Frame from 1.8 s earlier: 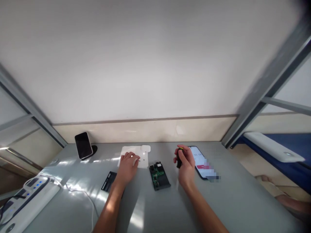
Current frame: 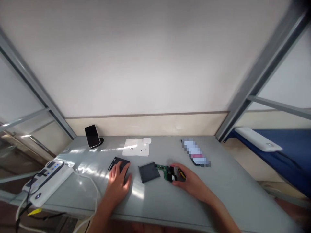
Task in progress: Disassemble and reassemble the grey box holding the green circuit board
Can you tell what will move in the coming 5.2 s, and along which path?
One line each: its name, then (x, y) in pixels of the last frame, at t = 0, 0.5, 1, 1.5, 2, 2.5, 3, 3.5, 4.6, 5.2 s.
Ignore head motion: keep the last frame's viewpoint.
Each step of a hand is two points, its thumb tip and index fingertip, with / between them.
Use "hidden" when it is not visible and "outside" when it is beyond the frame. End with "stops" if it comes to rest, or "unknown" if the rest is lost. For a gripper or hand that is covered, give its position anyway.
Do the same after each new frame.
black and yellow screwdriver: (181, 174) (181, 175) (182, 176) (181, 173) (181, 173) (181, 174) (179, 173) (179, 173) (167, 181) (166, 181)
green circuit board: (168, 172) (167, 170) (169, 171) (168, 170) (168, 170) (168, 170) (168, 168) (168, 168) (152, 175) (152, 175)
grey box base tray: (149, 172) (149, 172) (147, 179) (146, 178) (146, 179) (146, 180) (147, 178) stops
left hand: (127, 174)/(129, 165) (137, 181)/(139, 169) (137, 184)/(141, 175) (133, 190)/(140, 173) (136, 187)/(139, 172) (137, 186)/(139, 172) (137, 186)/(139, 172) (138, 185)/(137, 169) (139, 178)/(141, 171) (138, 178)/(140, 169)
right hand: (174, 181)/(171, 166) (174, 179)/(171, 168) (175, 182)/(172, 165) (174, 180)/(172, 165) (174, 180)/(172, 164) (174, 179)/(172, 165) (175, 179)/(172, 165) (174, 177)/(172, 164) (162, 187)/(159, 175) (161, 185)/(157, 175)

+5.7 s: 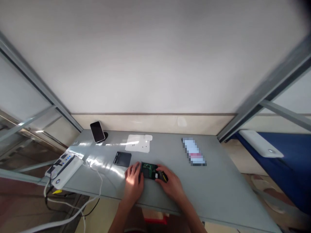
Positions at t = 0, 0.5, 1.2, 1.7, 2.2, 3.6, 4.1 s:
black and yellow screwdriver: (164, 177) (163, 179) (168, 174) (171, 162) (164, 151) (167, 167) (166, 166)
left hand: (139, 174)/(142, 165) (140, 174)/(141, 163) (142, 174)/(142, 163) (138, 181)/(142, 163) (139, 179)/(142, 163) (143, 165)/(146, 165) (142, 165)/(145, 164)
right hand: (159, 180)/(156, 172) (158, 180)/(156, 171) (164, 173)/(164, 168) (172, 160)/(174, 157) (162, 150)/(166, 151) (167, 166)/(169, 165) (164, 163)/(169, 161)

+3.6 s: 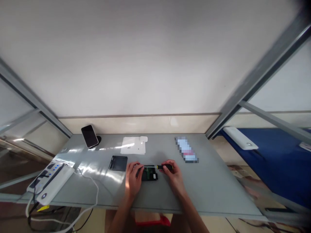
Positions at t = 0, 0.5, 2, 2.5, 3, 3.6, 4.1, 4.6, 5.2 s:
black and yellow screwdriver: (164, 167) (163, 166) (156, 164) (156, 160) (159, 161) (155, 162) stops
left hand: (141, 167)/(143, 166) (139, 167)/(142, 166) (152, 178)/(152, 166) stops
right hand: (164, 166)/(166, 164) (161, 163)/(165, 160) (153, 167)/(152, 166) (150, 160)/(151, 159) (153, 157)/(153, 157) (158, 155)/(151, 158) (153, 157)/(147, 161) (153, 156)/(147, 160) (149, 160)/(149, 161)

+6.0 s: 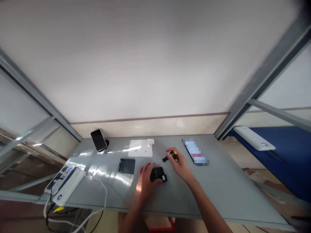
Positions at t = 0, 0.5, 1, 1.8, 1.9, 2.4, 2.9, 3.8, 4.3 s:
black and yellow screwdriver: (170, 157) (161, 156) (168, 166) (170, 167) (169, 168) (171, 169) (172, 168) (167, 163) (162, 162)
left hand: (159, 176)/(155, 165) (142, 164)/(143, 162) (146, 165)/(144, 160) (147, 166)/(147, 167) (148, 166)/(147, 167) (148, 167)/(148, 169) (148, 168)/(149, 169) (147, 167)/(149, 165) (145, 167)/(147, 164)
right hand: (165, 153)/(165, 152) (159, 157)/(158, 154) (168, 166)/(166, 165) (170, 166)/(168, 166) (170, 166)/(168, 166) (172, 166)/(170, 166) (173, 166)/(170, 166) (166, 161)/(168, 160) (161, 159)/(163, 159)

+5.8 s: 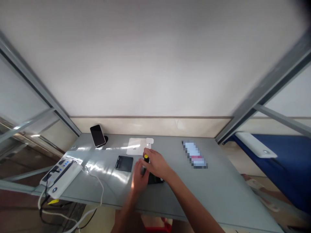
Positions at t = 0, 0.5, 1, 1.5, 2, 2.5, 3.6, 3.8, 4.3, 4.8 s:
black and yellow screwdriver: (146, 161) (149, 159) (148, 157) (149, 156) (150, 157) (148, 158) (149, 158) (148, 160) (172, 172) (169, 169)
grey box cover: (124, 164) (124, 164) (124, 164) (124, 164) (124, 164) (124, 164) (124, 164) (122, 162) (133, 154) (163, 167)
left hand: (147, 166)/(146, 161) (149, 163)/(149, 158) (147, 161)/(147, 157) (149, 162)/(150, 158) (150, 161)/(149, 156) (150, 163)/(149, 160) (147, 163)/(149, 161) (139, 168)/(138, 160) (130, 163)/(131, 163) (150, 175)/(146, 164)
right hand: (142, 158)/(144, 158) (147, 158)/(144, 158) (145, 157)/(145, 155) (146, 157)/(148, 156) (147, 158)/(148, 157) (146, 160)/(146, 160) (150, 160)/(148, 158) (147, 162)/(148, 159) (169, 159)/(164, 160) (164, 177)/(159, 161)

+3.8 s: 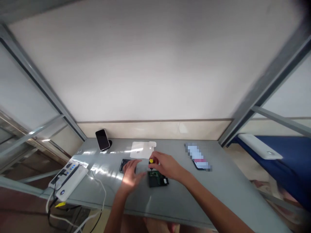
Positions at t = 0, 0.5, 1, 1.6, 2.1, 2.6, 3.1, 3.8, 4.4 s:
black and yellow screwdriver: (151, 162) (175, 174) (172, 172) (171, 178) (161, 178) (168, 162) (156, 149) (152, 150) (178, 155)
grey box base tray: (158, 179) (158, 179) (157, 180) (154, 179) (152, 179) (155, 178) (155, 177) (155, 179) (156, 171)
grey box cover: (126, 166) (136, 157) (167, 170) (166, 177) (156, 176) (157, 176) (157, 174) (155, 177) (157, 169)
left hand: (143, 172)/(142, 163) (134, 165)/(135, 166) (153, 178)/(149, 167) (154, 187)/(151, 166) (152, 186)/(148, 165) (153, 185)/(150, 168) (154, 185)/(150, 168) (151, 177)/(150, 171) (152, 163)/(151, 159)
right hand: (150, 164)/(151, 162) (171, 160)/(167, 162) (168, 180)/(162, 164) (175, 186)/(161, 172) (164, 187)/(153, 171) (163, 163)/(158, 161) (155, 150)/(155, 148) (150, 150)/(151, 148) (184, 151)/(181, 151)

